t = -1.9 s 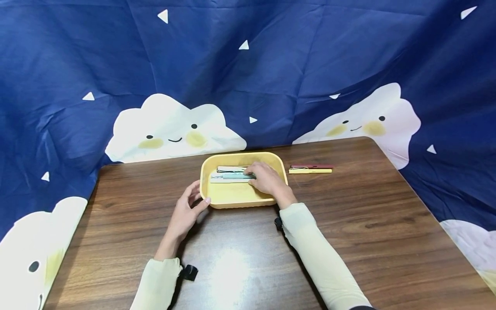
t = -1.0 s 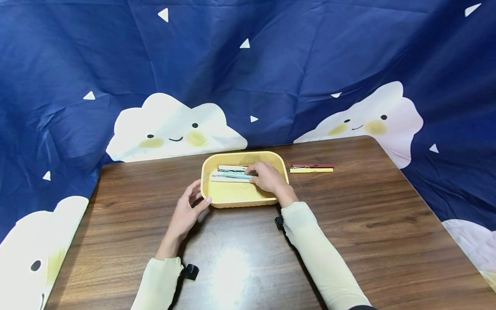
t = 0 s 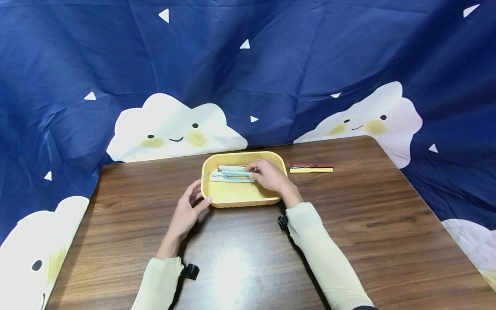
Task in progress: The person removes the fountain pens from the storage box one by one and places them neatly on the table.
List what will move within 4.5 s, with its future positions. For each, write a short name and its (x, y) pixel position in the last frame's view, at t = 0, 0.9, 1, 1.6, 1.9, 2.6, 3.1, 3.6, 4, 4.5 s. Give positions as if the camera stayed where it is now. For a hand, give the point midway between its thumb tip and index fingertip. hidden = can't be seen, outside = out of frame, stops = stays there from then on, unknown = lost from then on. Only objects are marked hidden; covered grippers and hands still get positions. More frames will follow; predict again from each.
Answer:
light blue fountain pen: (242, 173) (253, 171) (255, 171) (266, 169) (273, 170) (285, 171) (295, 169) (307, 169) (309, 171) (312, 173)
right hand: (253, 174) (265, 172) (266, 172) (278, 170) (284, 171) (297, 172) (307, 171) (317, 171) (320, 172) (323, 173)

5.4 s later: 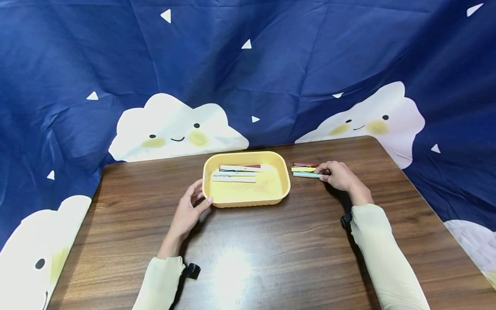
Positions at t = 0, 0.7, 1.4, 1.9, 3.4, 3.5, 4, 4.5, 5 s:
right hand: (324, 175) (322, 173) (315, 165) (305, 163) (270, 167) (269, 168) (258, 171) (248, 173) (245, 176)

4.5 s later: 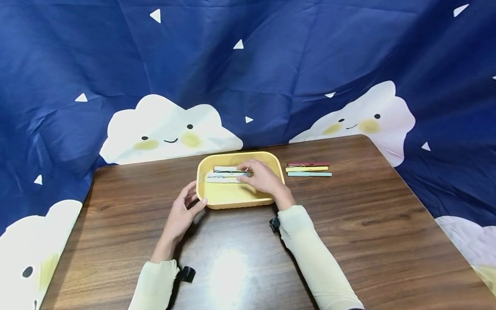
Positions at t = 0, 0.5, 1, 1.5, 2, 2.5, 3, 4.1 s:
right hand: (243, 174) (240, 177) (237, 181) (237, 183) (237, 184) (240, 185) (241, 185) (248, 180)

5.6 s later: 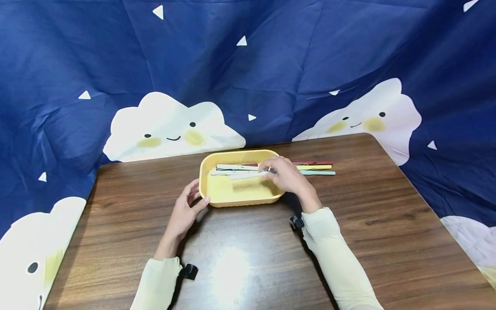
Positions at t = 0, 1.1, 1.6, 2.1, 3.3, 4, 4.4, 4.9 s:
white fountain pen with dark end: (252, 175) (270, 171) (279, 171) (288, 172) (312, 173) stops
right hand: (267, 174) (283, 171) (291, 172) (302, 173) (324, 174) stops

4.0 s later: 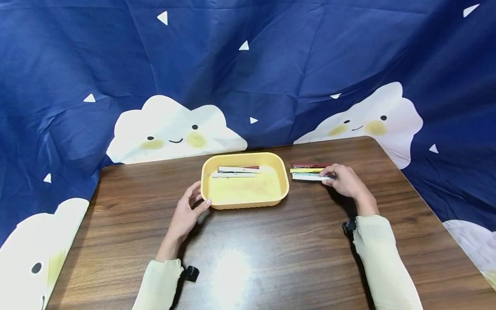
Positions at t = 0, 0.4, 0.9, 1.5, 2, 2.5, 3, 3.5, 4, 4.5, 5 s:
right hand: (327, 179) (327, 178) (327, 178) (327, 178) (326, 176) (324, 173) (320, 170) (314, 165) (299, 162) (284, 161) (273, 161)

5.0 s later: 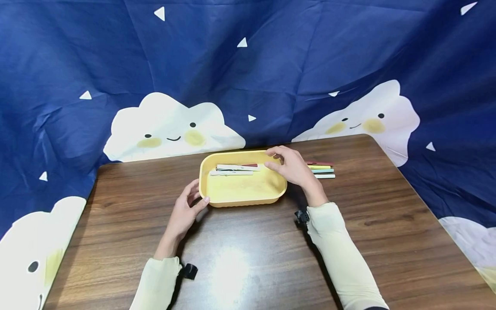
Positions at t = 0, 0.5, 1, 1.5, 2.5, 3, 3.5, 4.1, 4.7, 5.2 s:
off-white fountain pen: (237, 167) (237, 167) (237, 167) (237, 167) (236, 171) (237, 171) (236, 168) (240, 166) (244, 167) (247, 163)
right hand: (271, 159) (261, 160) (252, 163) (247, 166) (244, 172) (245, 172) (244, 169) (247, 167) (252, 167) (255, 164)

